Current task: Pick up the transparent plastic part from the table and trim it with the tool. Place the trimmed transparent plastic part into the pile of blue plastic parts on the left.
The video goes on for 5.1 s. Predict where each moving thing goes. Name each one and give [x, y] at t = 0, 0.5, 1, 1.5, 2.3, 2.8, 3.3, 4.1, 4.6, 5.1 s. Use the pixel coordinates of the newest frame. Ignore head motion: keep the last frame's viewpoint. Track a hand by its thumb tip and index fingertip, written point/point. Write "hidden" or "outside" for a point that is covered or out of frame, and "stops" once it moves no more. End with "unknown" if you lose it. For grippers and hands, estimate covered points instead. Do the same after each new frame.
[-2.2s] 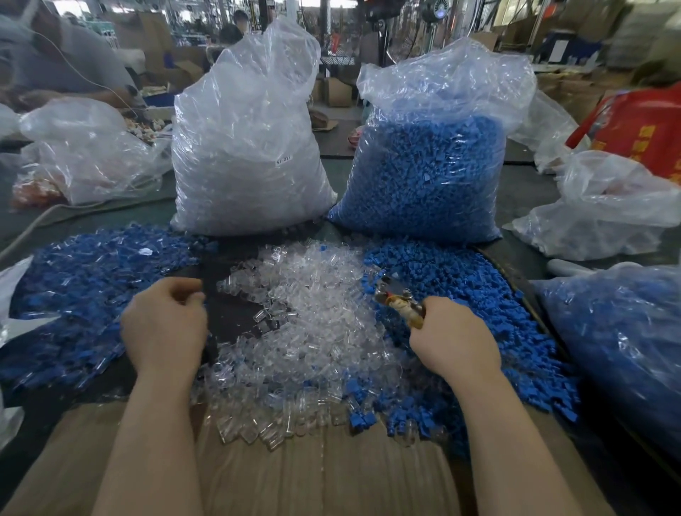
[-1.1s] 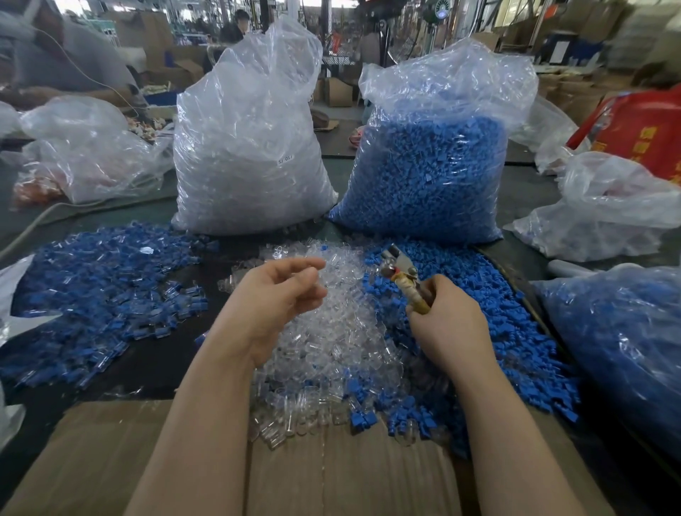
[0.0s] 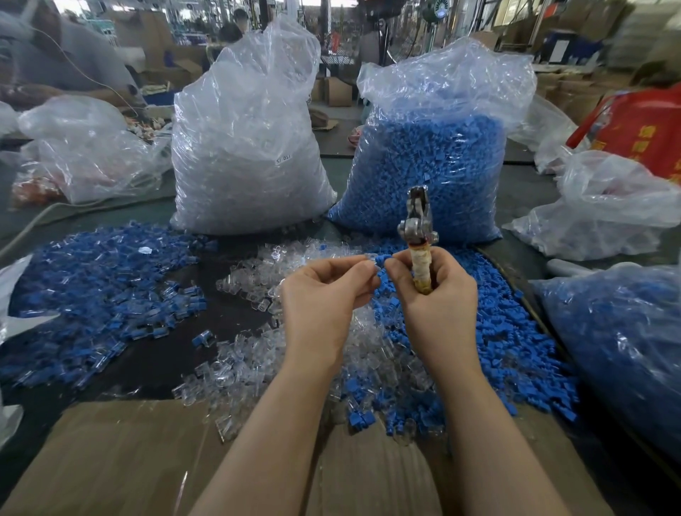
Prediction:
metal pliers with taped handle: [420, 243] [411, 241] [395, 260] [385, 277] [383, 275] [403, 279] [404, 286] [405, 307] [407, 295] [416, 270]
small transparent plastic part: [372, 260] [374, 256] [357, 253] [355, 248] [354, 247] hidden hidden hidden hidden hidden
left hand: [371, 266]/[369, 261] [376, 264]/[377, 255] [354, 257]/[355, 257] [351, 255]/[354, 254] [348, 253]/[353, 251] [173, 311]/[175, 309] [199, 338]/[213, 330] [275, 326]/[281, 319] [277, 317]/[269, 307] [287, 299]/[286, 305]
right hand: [388, 257]/[395, 266] [382, 261]/[384, 266] [375, 290]/[378, 290] [377, 309]/[376, 307] [384, 314]/[378, 307] [405, 310]/[408, 310] [407, 312]/[410, 309] [416, 328]/[426, 327] [418, 313]/[426, 316] [400, 291]/[410, 294]

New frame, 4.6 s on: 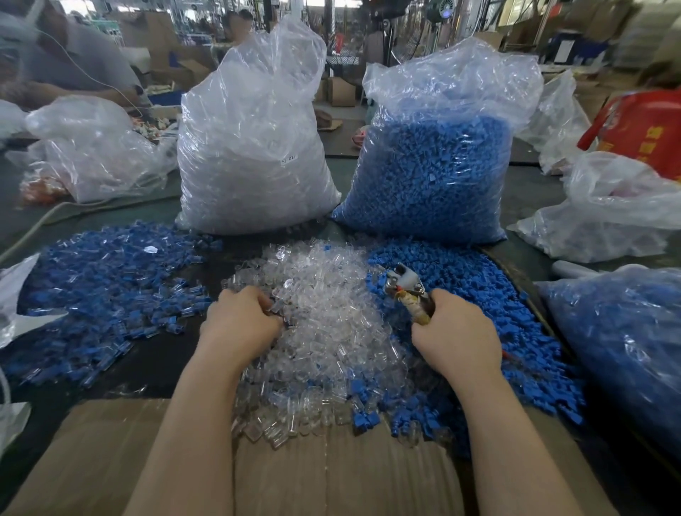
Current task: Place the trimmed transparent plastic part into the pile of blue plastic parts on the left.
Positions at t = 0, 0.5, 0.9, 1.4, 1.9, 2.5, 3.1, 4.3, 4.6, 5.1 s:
metal pliers with taped handle: [411, 297] [420, 271] [432, 260] [425, 260] [421, 256] [416, 257] [407, 259] [391, 283] [390, 285] [406, 291]
small transparent plastic part: hidden [291, 302] [357, 288] [372, 282] [375, 273] [384, 276] [381, 275] [363, 258] [363, 257] [250, 259]
left hand: [281, 318]/[272, 308] [292, 300]/[290, 306] [350, 287]/[347, 289] [374, 292]/[369, 281] [369, 276]/[367, 272] [385, 285]/[386, 282] [380, 281]/[381, 274] [359, 265]/[359, 262] [359, 266]/[360, 262] [251, 266]/[249, 262]
right hand: [422, 314]/[430, 318] [404, 292]/[414, 296] [403, 287]/[414, 290] [398, 288]/[407, 292] [393, 285]/[398, 286] [389, 281]/[398, 284] [384, 279]/[392, 289] [381, 315]/[379, 309] [391, 322]/[382, 316] [403, 306]/[409, 306]

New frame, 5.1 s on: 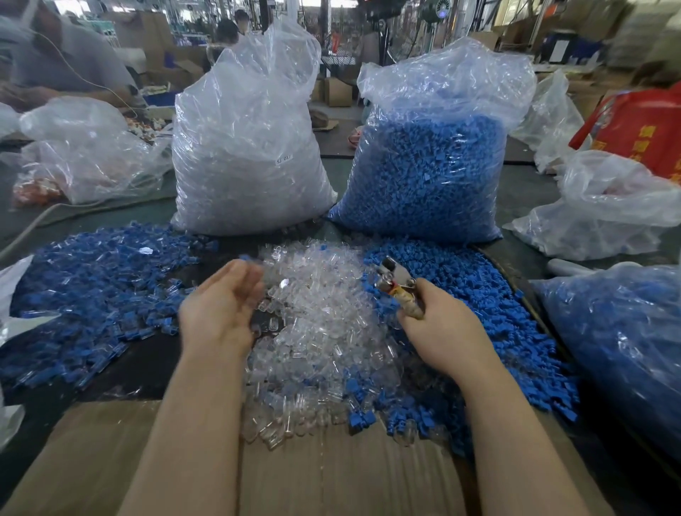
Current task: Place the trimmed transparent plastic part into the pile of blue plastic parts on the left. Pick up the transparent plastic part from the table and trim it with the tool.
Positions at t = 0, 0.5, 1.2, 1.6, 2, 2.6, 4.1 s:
metal pliers with taped handle: [401, 289] [405, 305] [404, 307] [404, 307] [411, 285] [410, 256] [397, 262]
small transparent plastic part: hidden hidden [274, 299] [324, 277] [338, 270] [363, 269] [358, 261]
left hand: [246, 266]/[244, 262] [178, 293]/[172, 288] [274, 299]/[273, 295] [326, 292]/[327, 271] [338, 270]/[333, 276] [364, 271]/[352, 274] [355, 266]/[354, 262]
right hand: [399, 305]/[405, 305] [418, 322]/[428, 322] [418, 325]/[427, 325] [423, 328]/[429, 329] [410, 300]/[424, 302] [379, 275]/[385, 280] [375, 281]/[375, 281]

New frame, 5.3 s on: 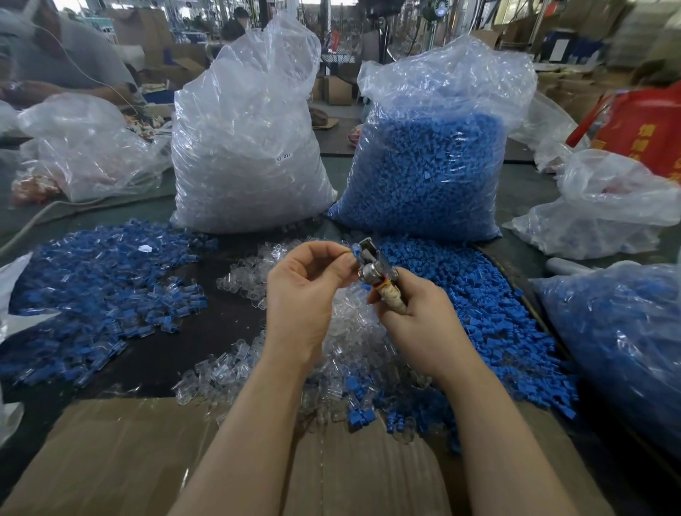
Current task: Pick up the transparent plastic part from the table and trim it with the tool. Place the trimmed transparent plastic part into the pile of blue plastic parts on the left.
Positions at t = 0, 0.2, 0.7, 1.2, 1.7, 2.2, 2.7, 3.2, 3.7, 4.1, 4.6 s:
metal pliers with taped handle: [383, 279] [382, 279] [406, 299] [403, 306] [402, 308] [419, 259] [428, 252] [429, 256] [430, 256] [421, 250] [399, 255]
small transparent plastic part: hidden hidden hidden hidden [276, 313] [348, 268] [373, 269] [378, 266] [383, 263] [378, 260] [352, 255]
left hand: [351, 259]/[352, 253] [338, 260]/[337, 253] [173, 301]/[174, 295] [258, 322]/[265, 308] [270, 302]/[271, 315] [347, 274]/[342, 265] [376, 274]/[369, 270] [380, 272]/[374, 268] [386, 271]/[383, 264] [377, 269]/[377, 261] [350, 259]/[348, 259]
right hand: [381, 304]/[374, 305] [379, 301]/[377, 302] [414, 313]/[424, 320] [413, 323]/[425, 324] [419, 326]/[426, 328] [400, 275]/[403, 274] [391, 265]/[398, 257] [395, 257]/[404, 264] [397, 255]/[405, 262] [387, 260]/[397, 266] [373, 268]/[375, 270]

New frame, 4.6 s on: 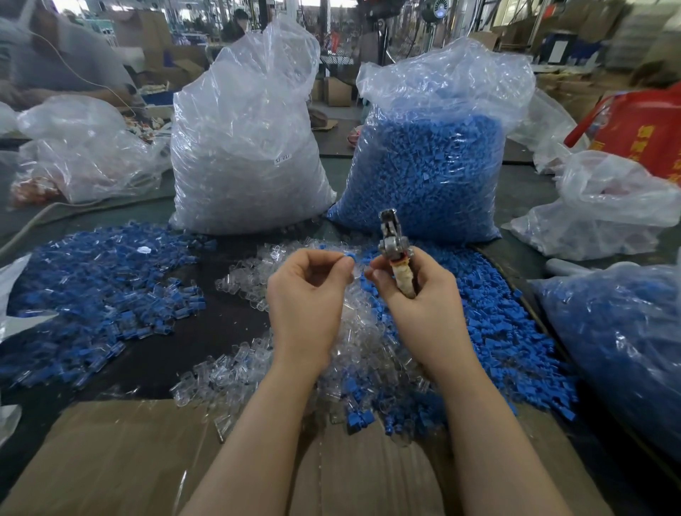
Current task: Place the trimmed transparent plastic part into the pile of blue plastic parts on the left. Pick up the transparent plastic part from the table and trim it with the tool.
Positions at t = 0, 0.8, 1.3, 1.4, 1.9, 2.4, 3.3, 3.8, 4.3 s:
metal pliers with taped handle: [398, 256] [378, 280] [379, 280] [381, 279] [404, 299] [404, 311] [412, 285] [419, 267] [433, 260]
small transparent plastic part: hidden hidden hidden hidden hidden hidden [331, 298] [364, 275] [376, 272]
left hand: [348, 260]/[347, 260] [349, 266]/[350, 262] [352, 265]/[353, 261] [342, 260]/[340, 255] [161, 310]/[166, 301] [263, 337]/[238, 327] [326, 303]/[334, 292] [361, 278]/[366, 267] [378, 278]/[385, 267]
right hand: [371, 270]/[374, 271] [363, 300]/[364, 297] [371, 299]/[368, 296] [374, 298]/[377, 296] [411, 315]/[421, 319] [418, 331]/[425, 328] [419, 305]/[429, 311] [410, 279]/[418, 283] [412, 269]/[418, 272]

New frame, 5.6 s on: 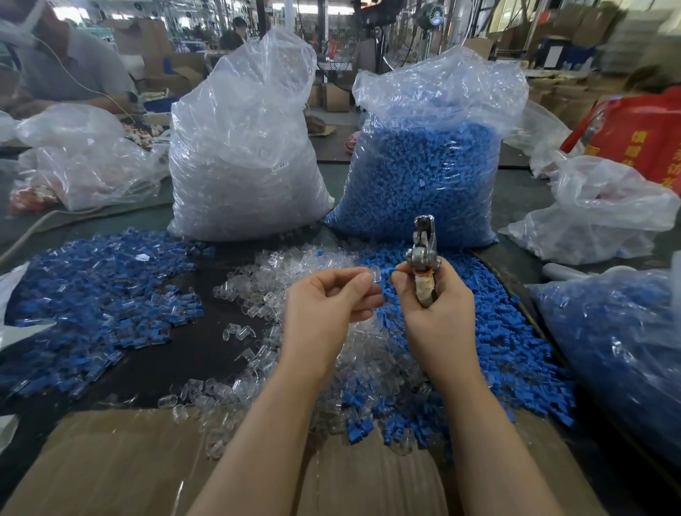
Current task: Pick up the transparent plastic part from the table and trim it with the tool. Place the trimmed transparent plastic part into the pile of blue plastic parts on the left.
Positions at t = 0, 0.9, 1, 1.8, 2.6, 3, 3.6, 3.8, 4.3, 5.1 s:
metal pliers with taped handle: [424, 264] [414, 262] [412, 262] [388, 286] [385, 288] [405, 288] [413, 297] [415, 297] [403, 309] [405, 313]
small transparent plastic part: [373, 275] [380, 268] [379, 268] [361, 265] [361, 265] [227, 275] hidden hidden hidden hidden
small transparent plastic part: hidden hidden hidden hidden hidden hidden hidden hidden [256, 332] [343, 295]
left hand: [371, 279]/[371, 273] [380, 276]/[382, 266] [379, 276]/[381, 266] [357, 271]/[359, 267] [357, 271]/[356, 266] [223, 280]/[220, 272] [218, 315]/[212, 313] [226, 327]/[225, 330] [254, 329]/[245, 329] [341, 292]/[334, 299]
right hand: [393, 273]/[398, 277] [388, 267]/[394, 277] [386, 269]/[391, 280] [371, 305]/[371, 303] [381, 309]/[373, 307] [396, 301]/[410, 310] [421, 313]/[431, 319] [420, 313]/[429, 319] [412, 326]/[421, 325] [417, 333]/[425, 330]

